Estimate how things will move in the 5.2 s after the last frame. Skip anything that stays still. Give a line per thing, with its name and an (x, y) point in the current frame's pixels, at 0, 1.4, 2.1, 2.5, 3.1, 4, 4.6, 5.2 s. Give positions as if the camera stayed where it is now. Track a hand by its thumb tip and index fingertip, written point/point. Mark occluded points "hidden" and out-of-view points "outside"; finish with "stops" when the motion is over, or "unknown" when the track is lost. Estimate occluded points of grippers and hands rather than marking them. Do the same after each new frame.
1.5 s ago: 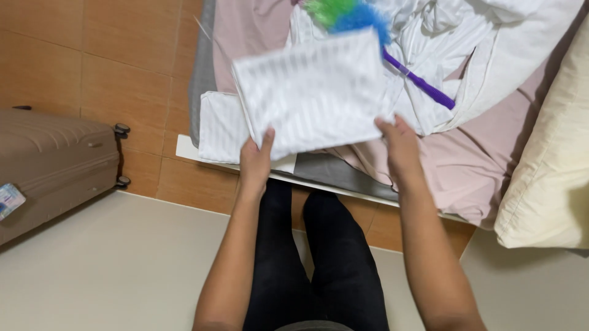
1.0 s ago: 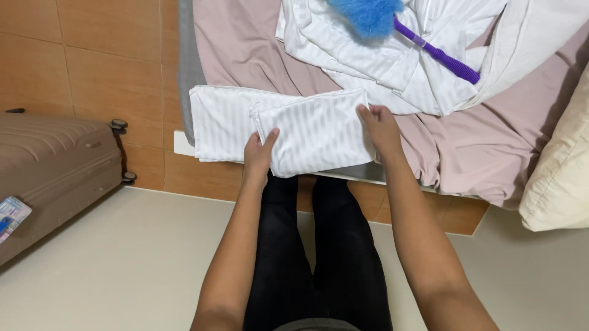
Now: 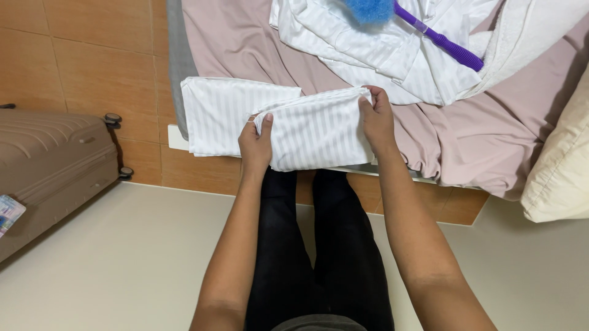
white striped pillowcase: (315, 131) (325, 134) (320, 129) (318, 134) (256, 129) (231, 119) (225, 119) (221, 113)
left hand: (272, 114)/(271, 112) (309, 126)/(294, 106) (297, 157)/(290, 138) (284, 151)/(268, 155) (205, 140)/(212, 134) (188, 92)/(177, 96) (173, 84)/(166, 82) (209, 79)/(206, 71)
right hand: (361, 99)/(362, 91) (329, 118)/(331, 94) (354, 143)/(361, 121) (357, 126)/(369, 121) (300, 136)/(302, 124) (267, 103)/(286, 100) (266, 104)/(278, 99) (234, 86)/(238, 74)

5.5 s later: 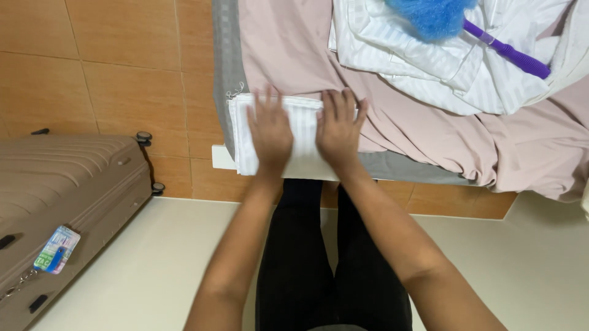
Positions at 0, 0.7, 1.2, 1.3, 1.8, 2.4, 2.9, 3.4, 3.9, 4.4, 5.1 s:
white striped pillowcase: (302, 136) (298, 135) (300, 133) (300, 135) (303, 137) (285, 156) stops
white striped pillowcase: hidden hidden hidden (436, 95) (436, 95) (454, 89) outside outside outside outside outside
left hand: (288, 110)/(282, 93) (281, 137)/(271, 117) (268, 116)/(248, 97) (253, 113)/(230, 97) (245, 104)/(243, 111) (306, 175)/(298, 160) (516, 273)/(517, 225) outside outside outside (576, 322)/outside
right hand: (315, 113)/(320, 93) (309, 151)/(317, 126) (326, 122)/(335, 97) (346, 114)/(361, 92) (358, 110)/(365, 103) (488, 78)/(492, 80) outside unknown

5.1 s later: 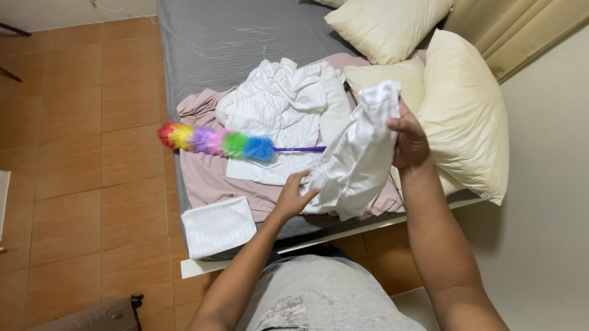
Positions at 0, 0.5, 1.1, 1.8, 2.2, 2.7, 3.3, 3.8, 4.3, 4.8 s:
white striped pillowcase: (359, 154) (340, 157) (318, 166) (332, 180) (299, 160) (284, 175) (297, 169) (298, 152) (302, 211) (291, 73)
left hand: (317, 194)/(311, 177) (332, 146)/(325, 146) (317, 124)/(323, 124) (260, 175)/(251, 189) (207, 135)/(200, 140) (188, 154)/(179, 145) (221, 199)/(217, 193) (203, 129)/(201, 123) (249, 266)/(249, 262) (163, 109)/(159, 73)
right hand: (387, 123)/(371, 89) (364, 130)/(357, 117) (381, 130)/(386, 125) (394, 146)/(393, 137) (387, 123)/(392, 122) (363, 146)/(374, 149) (376, 175)/(372, 164) (412, 77)/(403, 67) (409, 91)/(400, 77) (426, 76)/(415, 50)

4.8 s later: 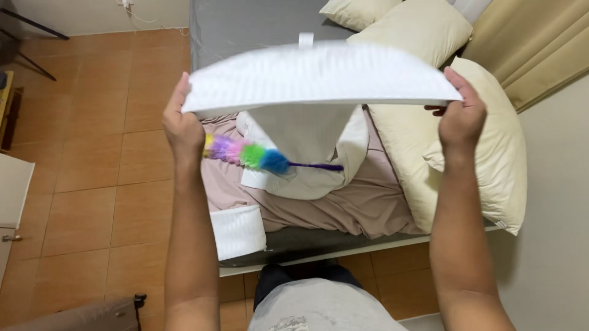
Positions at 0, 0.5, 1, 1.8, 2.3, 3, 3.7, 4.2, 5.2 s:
white striped pillowcase: (318, 87) (302, 116) (302, 176) (294, 158) (255, 187) (238, 186) (300, 205) (308, 212) (292, 208)
left hand: (190, 113)/(190, 78) (223, 181)/(226, 161) (241, 241)/(231, 232) (297, 192)/(296, 188) (179, 177)/(184, 176) (81, 177)/(93, 176) (269, 169)/(273, 168) (286, 174)/(289, 167) (293, 181)/(288, 177)
right hand: (452, 100)/(443, 74) (397, 163)/(389, 146) (361, 228)/(353, 218) (322, 188)/(321, 180) (328, 180)/(327, 179) (381, 155)/(380, 152) (319, 187)/(308, 182) (299, 175)/(301, 170) (297, 175)/(294, 173)

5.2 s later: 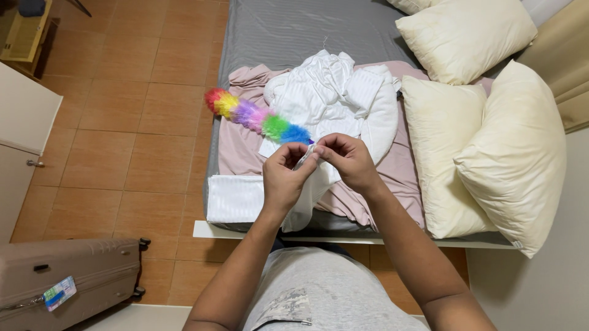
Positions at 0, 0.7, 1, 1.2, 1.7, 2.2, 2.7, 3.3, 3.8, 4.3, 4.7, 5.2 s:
white striped pillowcase: (311, 184) (306, 190) (297, 172) (301, 163) (322, 138) (306, 166) (301, 157) (320, 127) (289, 179) (297, 195) (309, 180) (305, 181)
left hand: (317, 156)/(312, 152) (312, 162)/(310, 158) (247, 133)/(245, 132) (231, 132)/(228, 133) (230, 110)/(227, 103) (212, 71)/(217, 72) (218, 63)/(223, 95) (221, 84)/(238, 106) (244, 78)/(235, 101) (342, 162)/(336, 152) (263, 162)/(255, 149) (253, 154)/(252, 154)
right hand: (321, 151)/(318, 149) (320, 159)/(316, 159) (339, 174)/(338, 169) (367, 154)/(369, 151) (414, 124)/(417, 116) (397, 181)/(400, 172) (390, 136)/(396, 131) (415, 147)/(416, 140) (372, 213)/(374, 212) (370, 242)/(371, 244) (355, 162)/(355, 154) (356, 162)/(361, 159)

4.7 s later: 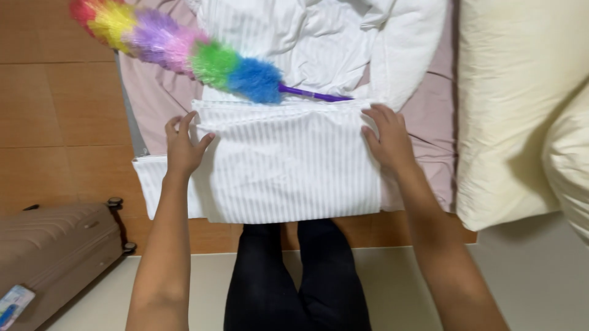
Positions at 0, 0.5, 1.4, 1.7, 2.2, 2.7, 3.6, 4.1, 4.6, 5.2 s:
white striped pillowcase: (290, 164) (285, 158) (286, 155) (286, 154) (295, 141) (293, 143) (296, 148) (299, 151) (293, 163) (299, 248)
left hand: (214, 135)/(195, 114) (195, 120)/(194, 118) (200, 114)/(201, 118) (194, 94)/(199, 104) (286, 162)/(276, 142) (293, 185)/(288, 165) (214, 209)/(211, 209) (211, 212)/(206, 209) (183, 197)/(192, 206) (63, 198)/(120, 192)
right hand: (366, 129)/(368, 112) (368, 115)/(378, 108) (364, 126)/(365, 130) (370, 109)/(367, 112) (304, 160)/(311, 138) (339, 172)/(355, 155) (379, 196)/(380, 197) (390, 206)/(395, 201) (407, 211)/(406, 217) (580, 225)/(565, 210)

